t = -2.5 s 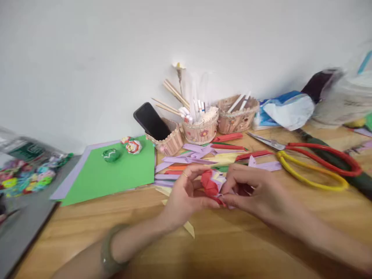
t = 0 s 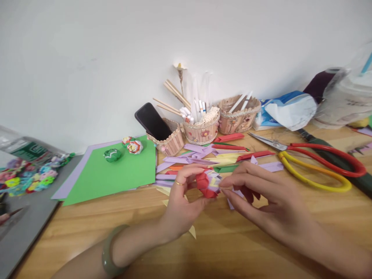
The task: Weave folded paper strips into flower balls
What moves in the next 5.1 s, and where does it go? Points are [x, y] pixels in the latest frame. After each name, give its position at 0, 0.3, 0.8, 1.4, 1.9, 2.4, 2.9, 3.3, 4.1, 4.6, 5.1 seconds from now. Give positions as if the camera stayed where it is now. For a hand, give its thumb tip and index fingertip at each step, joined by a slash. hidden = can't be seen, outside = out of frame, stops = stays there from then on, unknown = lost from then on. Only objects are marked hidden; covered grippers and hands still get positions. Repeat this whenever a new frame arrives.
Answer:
right hand: [228, 187]/[220, 191] [228, 186]/[217, 190] [229, 194]/[214, 186] [221, 183]/[220, 192] [222, 186]/[224, 198] [229, 189]/[222, 193] [229, 187]/[222, 194] [228, 188]/[220, 188] [224, 186]/[221, 198] [224, 185]/[218, 189] [229, 183]/[221, 189]

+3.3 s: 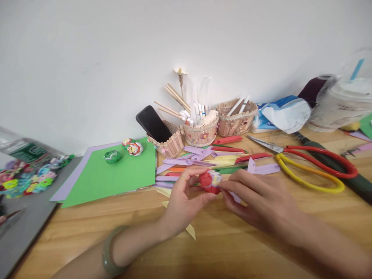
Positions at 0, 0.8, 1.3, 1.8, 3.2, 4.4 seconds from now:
red, purple and yellow woven paper flower ball: [210, 182] [212, 184] [209, 182] [211, 183] [208, 182] [214, 192]
left hand: [215, 195]/[206, 172] [218, 200]/[206, 174] [217, 197]/[205, 172] [215, 197]/[206, 174] [216, 197]/[205, 173] [224, 211]/[216, 181]
right hand: [227, 189]/[219, 189] [223, 187]/[220, 199] [223, 185]/[217, 190] [228, 184]/[220, 190] [221, 188]/[216, 192] [224, 200]/[226, 205]

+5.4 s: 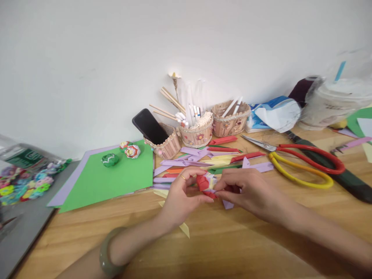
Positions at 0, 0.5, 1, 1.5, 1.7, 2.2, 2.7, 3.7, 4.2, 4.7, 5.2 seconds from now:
red, purple and yellow woven paper flower ball: [206, 185] [203, 180] [199, 177] [203, 180] [207, 181] [211, 185] [204, 176] stops
left hand: [217, 201]/[205, 176] [214, 196]/[200, 171] [208, 191]/[195, 169] [209, 200]/[198, 171] [206, 196]/[201, 167] [194, 177]/[206, 168] [203, 186]/[199, 160] [206, 192]/[201, 164] [208, 192]/[205, 165] [207, 194]/[204, 168] [207, 196]/[201, 166]
right hand: [216, 190]/[219, 201] [217, 185]/[212, 189] [221, 190]/[211, 188] [233, 173]/[221, 172] [226, 176]/[216, 160] [218, 193]/[205, 174] [222, 190]/[214, 192] [217, 184]/[211, 190] [219, 185]/[213, 191] [217, 186]/[213, 194] [216, 182]/[214, 190]

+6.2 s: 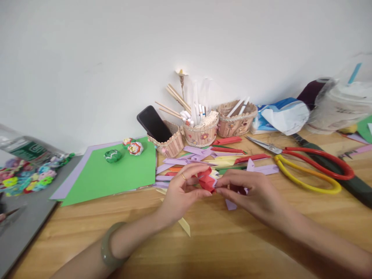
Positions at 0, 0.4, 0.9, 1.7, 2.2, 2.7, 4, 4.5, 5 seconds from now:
left hand: [211, 194]/[208, 168] [212, 195]/[208, 168] [213, 196]/[211, 169] [216, 194]/[208, 167] [217, 197]/[209, 170] [212, 187]/[200, 166] [212, 191]/[203, 165] [211, 191]/[205, 167] [210, 192]/[207, 170]
right hand: [217, 187]/[214, 193] [219, 187]/[215, 197] [219, 186]/[217, 197] [219, 184]/[216, 191] [221, 186]/[220, 191] [225, 187]/[215, 183] [221, 183]/[215, 185] [214, 188]/[214, 186] [215, 188]/[216, 190]

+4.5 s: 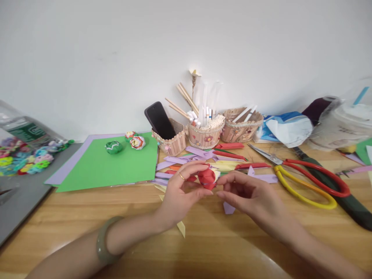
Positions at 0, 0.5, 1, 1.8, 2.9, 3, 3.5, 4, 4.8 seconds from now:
red, purple and yellow woven paper flower ball: [209, 178] [209, 181] [210, 184] [211, 186] [211, 183] [211, 183] [208, 182] stops
left hand: [212, 193]/[209, 169] [212, 194]/[210, 171] [213, 198]/[212, 173] [214, 201]/[212, 176] [215, 198]/[211, 173] [215, 198]/[211, 174] [215, 193]/[206, 173] [215, 196]/[206, 174] [214, 196]/[206, 174]
right hand: [216, 190]/[215, 188] [217, 190]/[217, 193] [216, 192]/[219, 200] [219, 197]/[220, 203] [225, 193]/[219, 200] [224, 192]/[220, 200] [221, 190]/[215, 193] [214, 191]/[219, 198] [217, 190]/[218, 198]

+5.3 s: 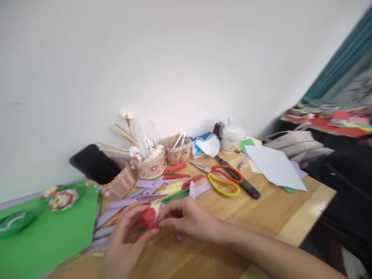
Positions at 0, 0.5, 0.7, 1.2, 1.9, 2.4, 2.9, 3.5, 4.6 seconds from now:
right hand: [158, 226]/[157, 230] [157, 235]/[161, 231] [154, 235]/[163, 232] [156, 226]/[160, 230] [157, 227]/[162, 233] [162, 221]/[161, 228] [162, 221]/[160, 229] [161, 222]/[160, 230] [165, 219]/[161, 223]

